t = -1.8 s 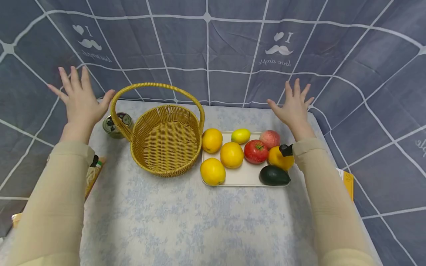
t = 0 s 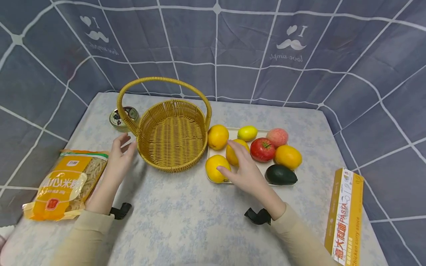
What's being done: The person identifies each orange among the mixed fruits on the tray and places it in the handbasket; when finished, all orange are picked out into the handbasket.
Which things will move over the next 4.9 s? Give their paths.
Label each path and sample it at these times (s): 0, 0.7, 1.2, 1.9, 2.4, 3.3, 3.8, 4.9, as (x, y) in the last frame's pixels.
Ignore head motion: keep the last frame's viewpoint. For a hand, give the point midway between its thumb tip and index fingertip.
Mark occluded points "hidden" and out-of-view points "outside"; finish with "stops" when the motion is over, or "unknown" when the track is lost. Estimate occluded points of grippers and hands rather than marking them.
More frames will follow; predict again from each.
orange: (217, 168) (215, 167) (215, 167) (215, 159) (202, 140) (163, 123) (162, 123) (166, 128)
left hand: (127, 136) (135, 142) stops
right hand: (221, 154) (211, 166) (211, 168) (212, 157) (198, 137) (157, 119) (156, 120) (162, 123)

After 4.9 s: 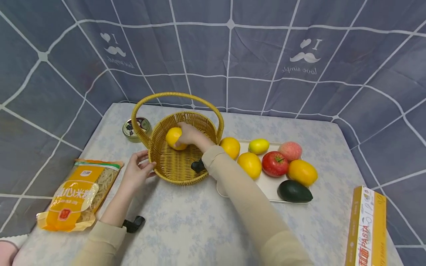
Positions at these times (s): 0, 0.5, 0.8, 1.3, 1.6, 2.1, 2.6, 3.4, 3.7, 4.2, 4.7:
orange: (250, 166) (250, 166) (250, 166) (250, 166) (248, 163) (247, 164) (246, 164) (248, 167) (236, 164) (191, 156) (175, 162)
right hand: (173, 134) (180, 142) (231, 149) (248, 155) (247, 157) (245, 161) (244, 163) (246, 165) (235, 162) (187, 154) (169, 160)

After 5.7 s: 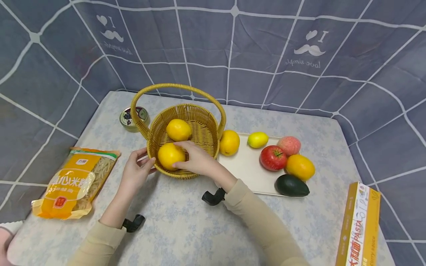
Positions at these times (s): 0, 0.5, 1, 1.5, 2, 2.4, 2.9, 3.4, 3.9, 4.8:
orange: (229, 143) (229, 143) (229, 143) (230, 143) (230, 143) (230, 143) (234, 144) (212, 147) (193, 139) (197, 134)
right hand: (171, 154) (209, 142) (234, 136) (231, 139) (230, 138) (230, 139) (235, 139) (212, 143) (191, 137) (195, 132)

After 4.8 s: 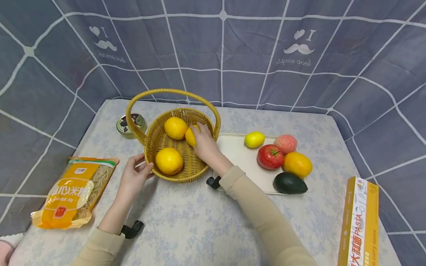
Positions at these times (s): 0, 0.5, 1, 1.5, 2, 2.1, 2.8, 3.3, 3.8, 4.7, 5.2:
orange: (298, 165) (298, 165) (298, 165) (298, 165) (298, 165) (298, 165) (297, 164) (297, 163) (298, 163) (250, 150) (200, 153)
right hand: (191, 135) (196, 144) (257, 158) (304, 155) (308, 154) (308, 155) (300, 158) (297, 160) (299, 158) (249, 148) (198, 152)

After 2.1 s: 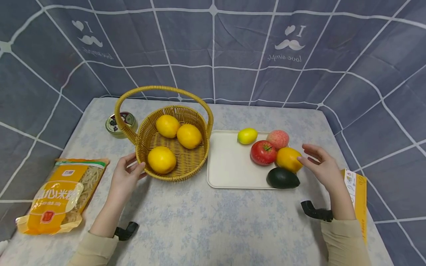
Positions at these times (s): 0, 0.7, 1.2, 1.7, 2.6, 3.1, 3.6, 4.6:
orange: (289, 160) (289, 159) (289, 159) (290, 159) (242, 147) (193, 152) (187, 154) (187, 159)
right hand: (300, 150) (292, 154) (289, 155) (291, 154) (242, 145) (191, 150) (181, 155) (182, 156)

